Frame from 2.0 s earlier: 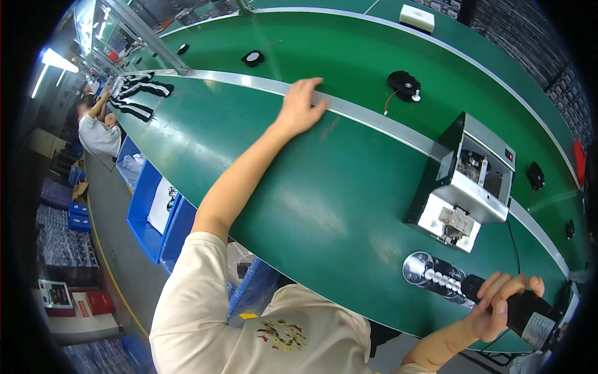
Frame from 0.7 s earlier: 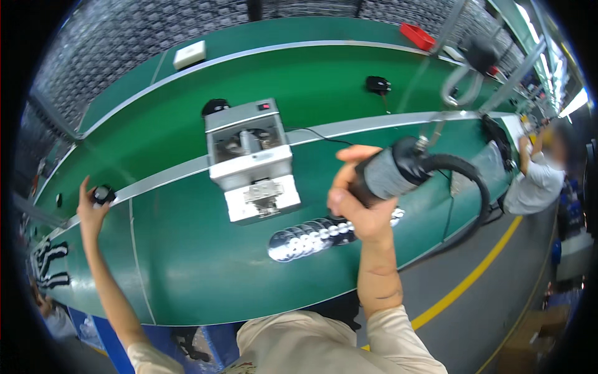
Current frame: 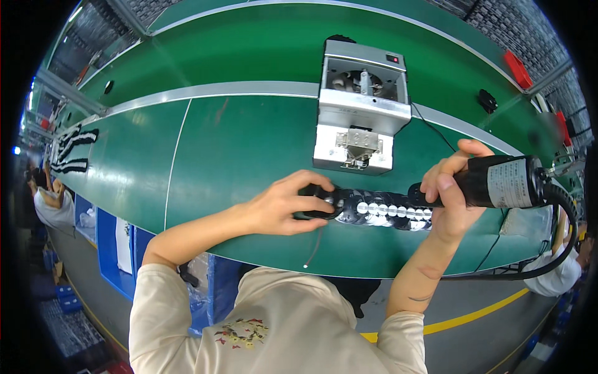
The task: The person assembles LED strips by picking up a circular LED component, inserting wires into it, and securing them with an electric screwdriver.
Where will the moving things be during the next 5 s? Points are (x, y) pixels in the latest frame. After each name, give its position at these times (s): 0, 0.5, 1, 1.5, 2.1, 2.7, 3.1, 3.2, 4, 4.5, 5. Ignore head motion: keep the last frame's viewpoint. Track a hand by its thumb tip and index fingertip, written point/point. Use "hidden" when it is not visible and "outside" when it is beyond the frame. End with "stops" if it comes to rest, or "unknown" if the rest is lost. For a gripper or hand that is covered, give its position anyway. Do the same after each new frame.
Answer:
black electric screwdriver: (481, 183) (482, 192) (467, 170) (425, 113) (407, 177) (400, 180) (425, 124) (416, 117) (394, 215) (394, 212) (493, 213)
round black LED component with wire: (316, 202) (334, 210) (341, 208) (340, 206) (342, 209) (344, 208) (347, 209) (346, 210) (348, 212) (343, 206) (334, 207)
left hand: (320, 222)/(326, 209) (338, 229)/(352, 219) (342, 227)/(353, 219) (339, 225)/(345, 219) (333, 224)/(345, 220) (335, 226)/(346, 221) (336, 224)/(349, 220) (335, 223)/(348, 220) (337, 228)/(349, 223) (330, 229)/(345, 220) (330, 223)/(344, 217)
right hand: (441, 175)/(464, 138) (444, 181)/(466, 138) (462, 170)/(484, 102) (404, 105)/(414, 61) (393, 180)/(426, 140) (367, 189)/(401, 153) (414, 115)/(436, 68) (402, 110)/(415, 66) (369, 218)/(401, 190) (375, 229)/(406, 184) (502, 222)/(534, 162)

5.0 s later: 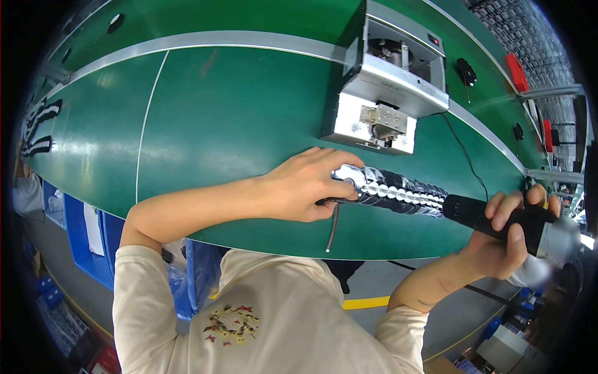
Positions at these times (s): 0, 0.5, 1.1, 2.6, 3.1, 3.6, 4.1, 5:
black electric screwdriver: (509, 224) (485, 190) (509, 198) (542, 188) (495, 141) (500, 163) (504, 169) (502, 192)
round black LED component with wire: (338, 187) (337, 190) (314, 196) outside stops
round black LED component with wire: (116, 22) (116, 22) (116, 22) (162, 5) (204, 116) (250, 173) (361, 211) (347, 193)
black cover disc with white stud: (345, 180) (342, 187) (321, 193) outside outside outside hidden hidden
left hand: (331, 203)/(348, 199) (328, 207)/(352, 190) (288, 205)/(329, 182) (162, 11)/(153, 14) (185, 85)/(196, 86) (249, 164)/(250, 147) (337, 213)/(354, 207) (342, 214)/(347, 208)
right hand: (517, 236)/(551, 191) (480, 177)/(498, 160) (515, 198)/(536, 171) (524, 169)/(541, 158) (478, 126)/(493, 118) (490, 143)/(505, 130) (488, 154)/(504, 135) (521, 205)/(533, 148)

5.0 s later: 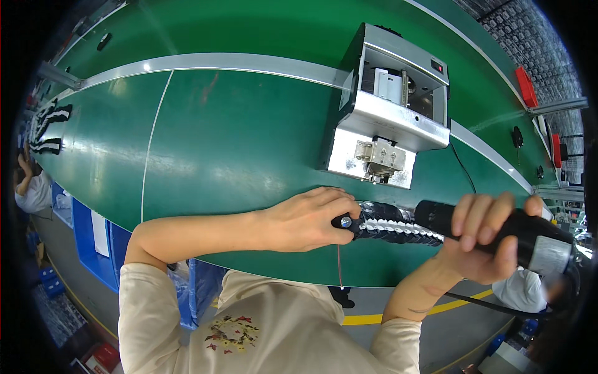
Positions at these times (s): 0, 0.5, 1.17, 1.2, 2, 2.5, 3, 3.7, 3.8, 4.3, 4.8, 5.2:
black electric screwdriver: (495, 234) (481, 179) (435, 233) (434, 234) (482, 198) (471, 194) (468, 169) (426, 254) (418, 264) (423, 261) (484, 255) (485, 254)
round black LED component with wire: (343, 223) (331, 216) (329, 218) (330, 217) (330, 212) (332, 211) (334, 213) (340, 216) (341, 217) (343, 212) (267, 201) (404, 33)
black cover disc with white stud: (346, 221) (342, 221) (340, 220) (342, 221) (340, 213) (340, 213) (340, 213) (344, 215) (345, 216) (346, 209) (271, 200) (405, 32)
left hand: (338, 240)/(343, 236) (334, 238)/(343, 237) (326, 240)/(347, 237) (327, 241)/(347, 237) (331, 235)/(345, 230) (332, 233)/(345, 229) (330, 234)/(345, 231) (333, 236)/(344, 232) (332, 238)/(345, 232) (329, 237)/(343, 230) (270, 210)/(295, 201) (203, 46)/(197, 29)
right hand: (512, 249)/(534, 186) (487, 170)/(496, 112) (423, 239)/(456, 202) (422, 241)/(452, 205) (508, 203)/(536, 151) (485, 196)/(517, 142) (477, 169)/(490, 117) (410, 265)/(453, 233) (395, 273)/(441, 244) (398, 268)/(437, 242) (487, 272)/(520, 239) (477, 268)/(504, 237)

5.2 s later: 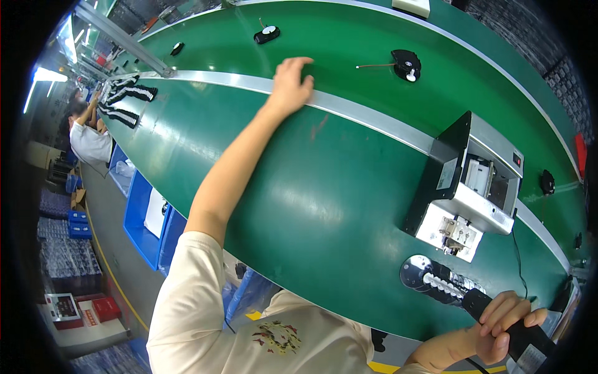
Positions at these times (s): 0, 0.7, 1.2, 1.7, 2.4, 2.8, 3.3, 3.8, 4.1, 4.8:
black electric screwdriver: (509, 329) (514, 328) (511, 324) (513, 327) (511, 326) (512, 326) (517, 315) (521, 264) (511, 264) (482, 296)
round black LED component with wire: (267, 35) (299, 29) (367, 207) (391, 260) (410, 272) (412, 271) (405, 267) (402, 267) (401, 269) (407, 273)
left hand: (309, 78)/(305, 59) (277, 40)/(275, 37) (346, 177)/(351, 172) (375, 271)/(387, 272) (391, 284)/(411, 285) (397, 288)/(413, 286) (393, 285)/(404, 280) (387, 283)/(403, 283) (387, 285)/(404, 285) (393, 285)/(405, 285)
right hand: (500, 339)/(528, 317) (501, 336)/(526, 315) (500, 324)/(530, 300) (497, 325)/(531, 296) (496, 328)/(529, 300) (495, 329)/(528, 301) (515, 325)/(554, 284) (520, 254)/(542, 209) (517, 275)/(539, 238) (463, 294)/(499, 279)

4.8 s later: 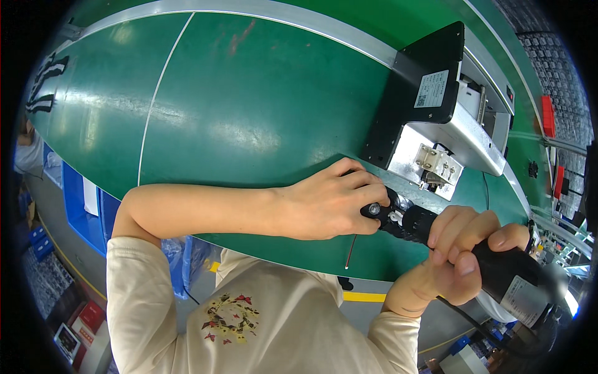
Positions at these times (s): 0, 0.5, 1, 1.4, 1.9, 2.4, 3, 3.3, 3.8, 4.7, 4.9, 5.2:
black electric screwdriver: (481, 257) (479, 259) (521, 245) (517, 234) (519, 240) (539, 241) (529, 246) (523, 228) (529, 242) (479, 274) (474, 273) (453, 297)
right hand: (459, 254)/(499, 238) (465, 260)/(502, 240) (535, 250)/(568, 206) (526, 235)/(562, 192) (531, 244)/(566, 203) (569, 264)/(570, 256) (557, 269)/(577, 241) (532, 231)/(561, 189) (550, 256)/(578, 219) (474, 279)/(516, 255) (462, 272)/(502, 253) (426, 290)/(468, 280)

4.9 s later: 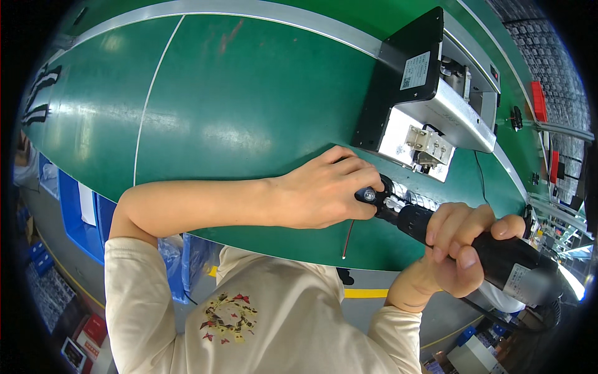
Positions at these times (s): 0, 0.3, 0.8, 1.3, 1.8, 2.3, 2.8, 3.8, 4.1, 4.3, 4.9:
black electric screwdriver: (478, 249) (459, 275) (498, 284) (510, 246) (491, 234) (552, 168) (525, 249) (520, 266) (530, 222) (533, 202) (484, 239)
round black LED component with wire: (366, 196) (367, 198) (373, 196) (475, 33) stops
round black LED component with wire: hidden hidden hidden hidden outside (303, 117) (336, 187) (379, 201) (368, 198) stops
black cover disc with white stud: (369, 194) (370, 196) (376, 192) (476, 31) (476, 31) (476, 31) (476, 31) (476, 31) (476, 31) (476, 31) hidden
left hand: (353, 215)/(367, 211) (353, 218)/(366, 213) (344, 212)/(370, 208) outside outside (281, 76)/(279, 76) (322, 206)/(331, 197) (359, 217)/(372, 213) (353, 213)/(359, 210) (354, 214)/(356, 211) (351, 217)/(363, 216)
right hand: (465, 249)/(505, 226) (429, 271)/(473, 256) (490, 298)/(533, 271) (499, 238)/(527, 214) (467, 222)/(493, 207) (572, 170)/(577, 152) (540, 271)/(563, 247) (522, 278)/(557, 246) (531, 215)/(565, 178) (523, 185)/(548, 149) (466, 237)/(499, 206)

